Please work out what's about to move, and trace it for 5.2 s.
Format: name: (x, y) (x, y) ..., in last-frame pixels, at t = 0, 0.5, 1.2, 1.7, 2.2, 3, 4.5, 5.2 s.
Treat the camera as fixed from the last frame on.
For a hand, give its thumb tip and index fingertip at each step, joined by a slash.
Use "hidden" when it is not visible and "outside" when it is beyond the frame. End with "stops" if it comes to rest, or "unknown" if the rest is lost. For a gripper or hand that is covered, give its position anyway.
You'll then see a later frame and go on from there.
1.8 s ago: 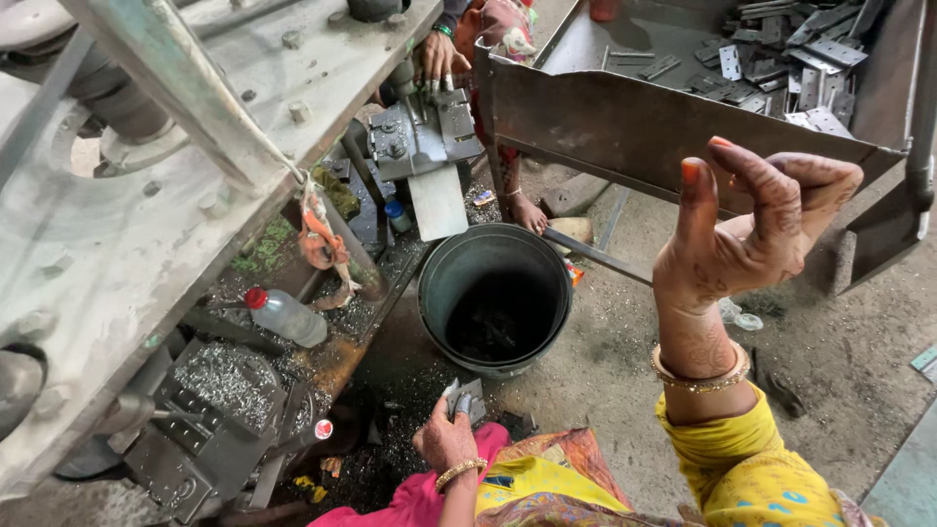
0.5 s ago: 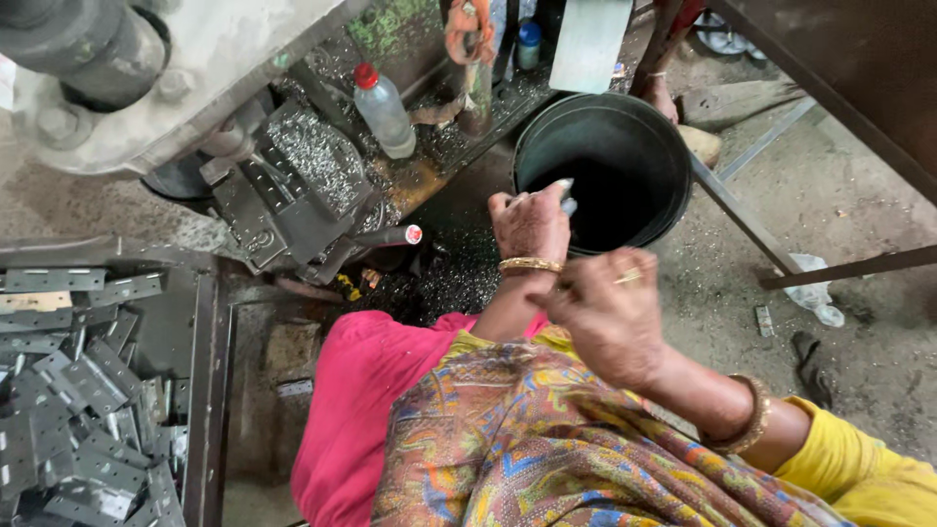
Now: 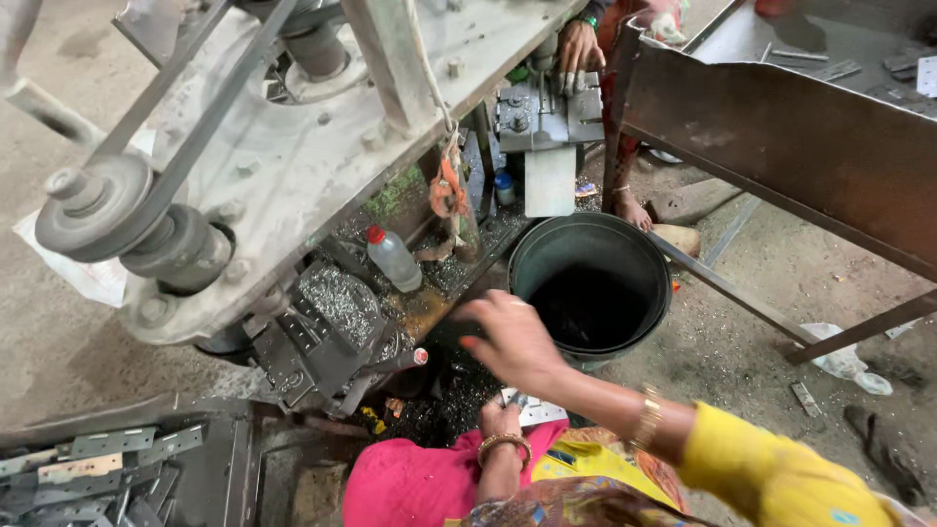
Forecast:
bent metal lever with red tip: (392, 365) (394, 348) (407, 385) (453, 387) (446, 385) (456, 385) (462, 390) (461, 395)
steel hinge: (533, 407) (452, 434) (347, 365) (333, 350) (323, 348) (311, 340) (338, 342) (324, 337)
left hand: (522, 393)/(521, 386) (427, 440)/(428, 428) (381, 375)/(365, 367) (356, 359)/(349, 352) (363, 373)/(348, 356) (339, 354)/(331, 334) (352, 357)/(346, 352) (350, 359)/(339, 352)
right hand: (470, 345)/(465, 316) (422, 353)/(430, 343) (450, 382)/(441, 361) (493, 394)/(498, 380) (493, 396)/(498, 378) (503, 400)/(506, 379) (494, 400)/(504, 384) (495, 401)/(500, 380)

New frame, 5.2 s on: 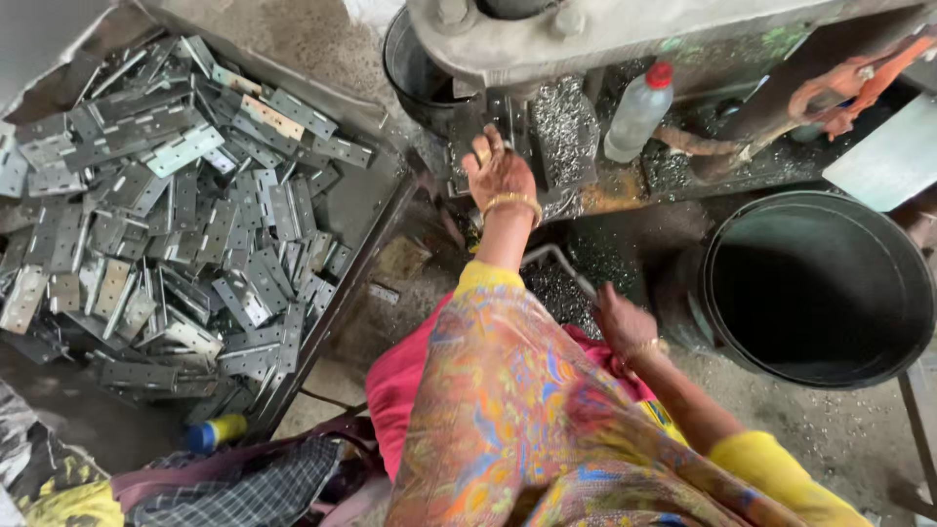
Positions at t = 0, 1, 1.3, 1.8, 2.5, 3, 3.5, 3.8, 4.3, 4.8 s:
bent metal lever with red tip: (577, 278) (552, 241) (565, 252) (560, 234) (564, 248) (581, 271) (583, 285) (582, 270) (575, 256) (571, 259)
steel hinge: hidden hidden (332, 217) (427, 172) (484, 173) (488, 157) (491, 134) (484, 125) (525, 191) (510, 176)
left hand: (507, 171)/(498, 157) (305, 237)/(275, 227) (328, 231)/(319, 230) (411, 202)/(406, 189) (508, 198)/(502, 184) (512, 185)/(507, 169) (513, 163)/(508, 145) (510, 162)/(507, 145) (528, 235)/(519, 206) (520, 200)/(513, 199)
right hand: (592, 303)/(609, 290) (572, 235)/(592, 228) (581, 243)/(595, 229) (576, 242)/(593, 226) (580, 270)/(595, 248) (600, 307)/(616, 299) (594, 303)/(609, 296) (601, 311)/(616, 301) (592, 281)/(607, 269) (593, 286)/(605, 271)

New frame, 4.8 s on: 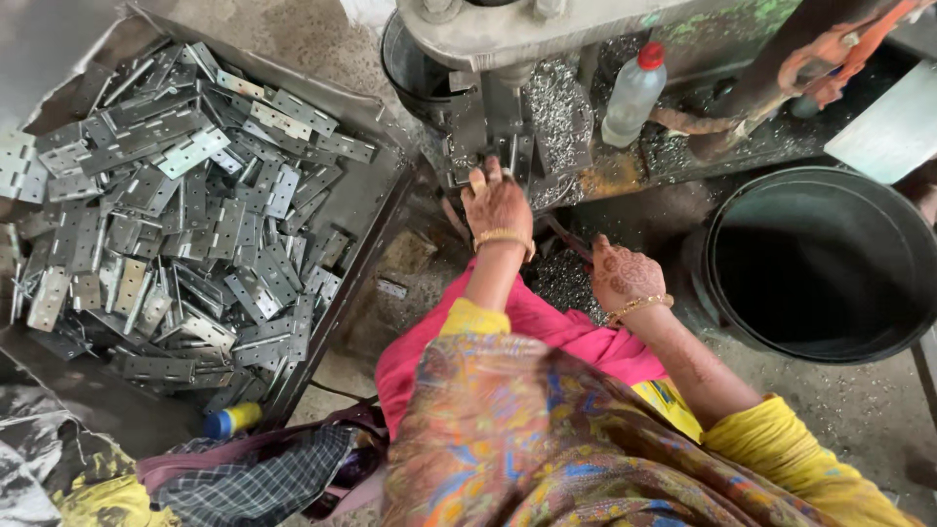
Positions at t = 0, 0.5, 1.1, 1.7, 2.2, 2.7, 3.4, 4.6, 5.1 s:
bent metal lever with red tip: (568, 239) (573, 251) (571, 255) (570, 260) (566, 259) (568, 248) (562, 234) (570, 218) (588, 264)
steel hinge: (505, 158) (499, 137) (498, 141) (479, 129) (482, 134) hidden hidden hidden hidden
steel hinge: hidden hidden hidden hidden hidden hidden (374, 197) (535, 172) (511, 148)
left hand: (516, 182)/(509, 181) (509, 174)/(507, 171) (507, 175)/(505, 176) (498, 173)/(493, 163) (499, 176)/(490, 159) (423, 198)/(402, 184) (381, 208)/(379, 208) (518, 179)/(508, 157) (527, 182)/(523, 175)
right hand: (590, 265)/(602, 250) (592, 283)/(605, 263) (587, 290)/(605, 281) (584, 289)/(601, 281) (589, 296)/(606, 289) (595, 255)/(604, 236) (581, 233)/(595, 220) (582, 215)/(596, 172) (597, 289)/(613, 278)

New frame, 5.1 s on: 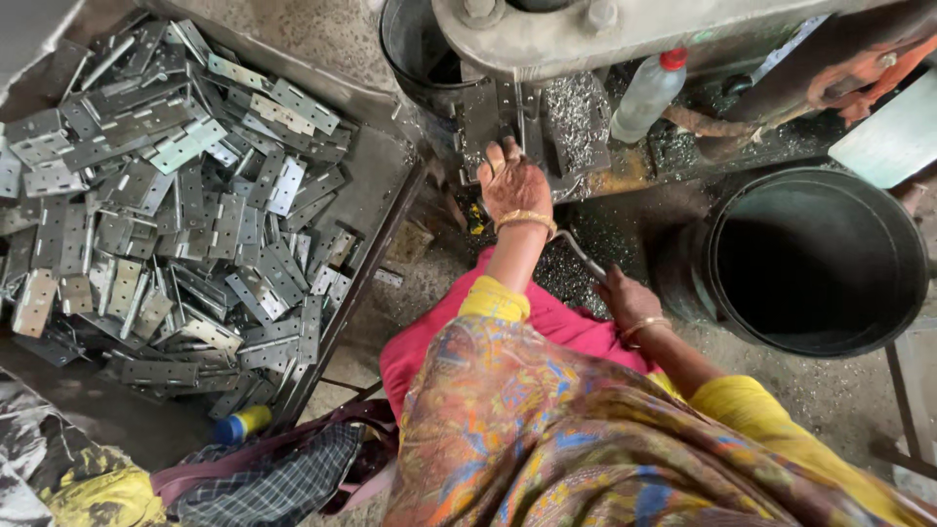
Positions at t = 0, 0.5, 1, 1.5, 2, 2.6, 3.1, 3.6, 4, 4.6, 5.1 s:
bent metal lever with red tip: (584, 259) (584, 257) (581, 258) (576, 240) (576, 248) (580, 249) (578, 249) (579, 263) (578, 266) (555, 230) (562, 229)
steel hinge: (511, 141) (511, 133) (500, 128) (524, 150) (514, 154) (507, 136) (510, 134) (506, 121) (504, 119) hidden hidden
left hand: (527, 176)/(522, 169) (520, 161)/(515, 144) (516, 157)/(513, 139) (546, 208)/(518, 173) (521, 174)/(511, 167) (521, 177)/(517, 171) (520, 170)/(516, 166) (515, 154)/(508, 136) (518, 151)/(508, 135) (285, 216)/(260, 197) (351, 226)/(321, 221)
right hand: (593, 284)/(608, 273) (593, 283)/(611, 276) (601, 288)/(619, 278) (599, 270)/(614, 256) (596, 266)/(606, 251) (602, 275)/(614, 262) (607, 276)/(616, 269) (593, 284)/(605, 275) (591, 291)/(604, 281) (580, 229)/(592, 226) (584, 233)/(595, 226)

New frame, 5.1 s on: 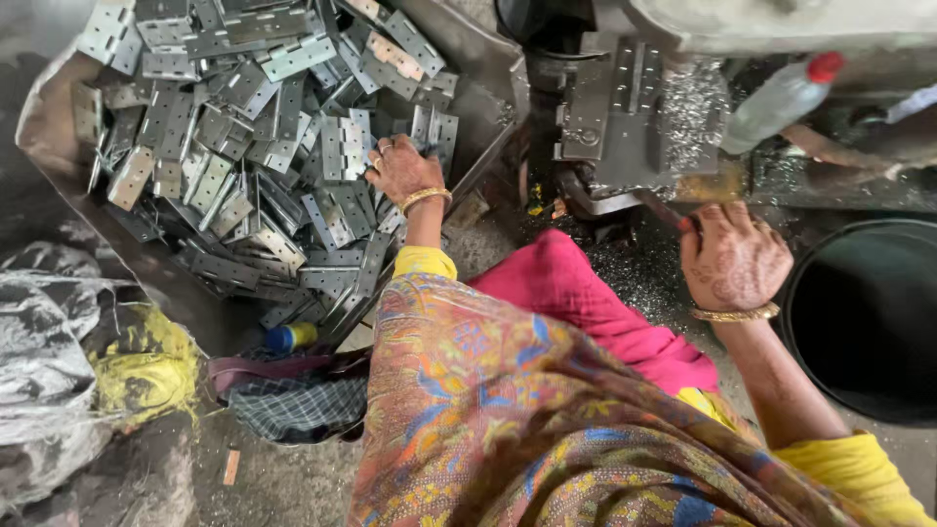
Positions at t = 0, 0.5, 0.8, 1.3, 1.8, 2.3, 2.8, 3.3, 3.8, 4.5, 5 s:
bent metal lever with red tip: (662, 212) (667, 225) (666, 228) (665, 230) (657, 230) (650, 241) (639, 258) (642, 261) (644, 247) (643, 259) (648, 251)
steel hinge: hidden hidden (430, 136) (507, 124) (593, 126) (597, 97) (601, 81) (599, 75) (628, 89) (610, 110) (611, 93)
left hand: (428, 160)/(400, 147) (432, 157)/(406, 136) (443, 159)/(425, 135) (500, 145)/(498, 121) (613, 163)/(607, 146) (608, 147)/(605, 134) (614, 128)/(614, 100) (615, 127)/(615, 96) (645, 140)/(643, 127) (606, 148)/(605, 139) (608, 139)/(607, 129)
right hand: (686, 222)/(699, 218) (679, 250)/(690, 247) (676, 253)/(687, 248) (674, 254)/(686, 250) (678, 261)/(694, 247) (666, 291)/(684, 284) (655, 290)/(667, 284) (657, 300)/(671, 286) (668, 272)/(676, 262) (651, 293)/(667, 287) (665, 286)/(673, 281)

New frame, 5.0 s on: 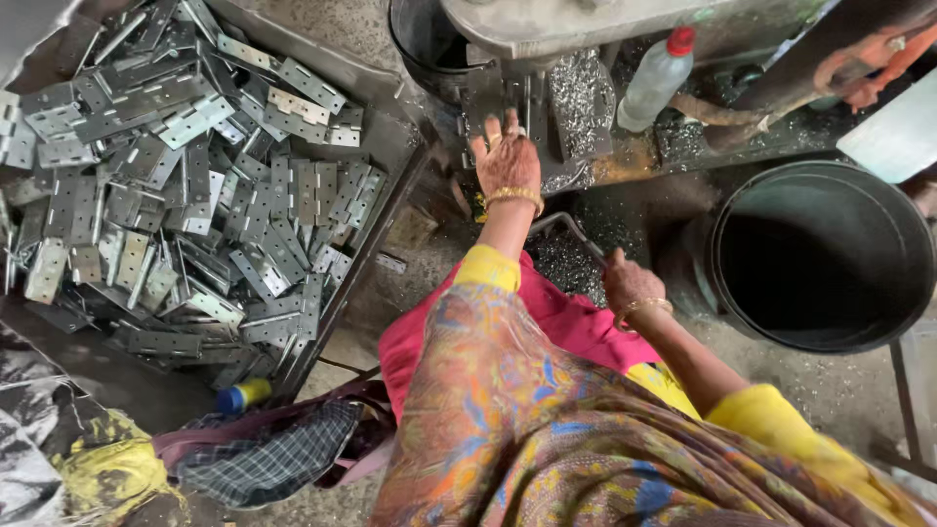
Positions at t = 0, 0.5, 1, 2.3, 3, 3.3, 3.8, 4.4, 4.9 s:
bent metal lever with red tip: (587, 243) (585, 243) (586, 241) (587, 230) (579, 220) (578, 223) (579, 221) (591, 251) (582, 249)
steel hinge: hidden hidden hidden hidden hidden (342, 195) (521, 142) (507, 122) (500, 108)
left hand: (519, 150)/(519, 140) (519, 148)/(515, 136) (523, 138)/(519, 114) (432, 159)/(434, 143) (365, 205)/(338, 200) (362, 215)/(346, 208) (534, 176)/(528, 162) (525, 159)/(520, 140) (513, 146)/(512, 127)
right hand: (609, 272)/(616, 266) (614, 261)/(624, 272) (605, 275)/(623, 250) (606, 253)/(624, 238) (599, 240)/(620, 224) (595, 238)/(613, 225) (593, 241)/(612, 226) (603, 282)/(619, 270) (612, 287)/(621, 274)

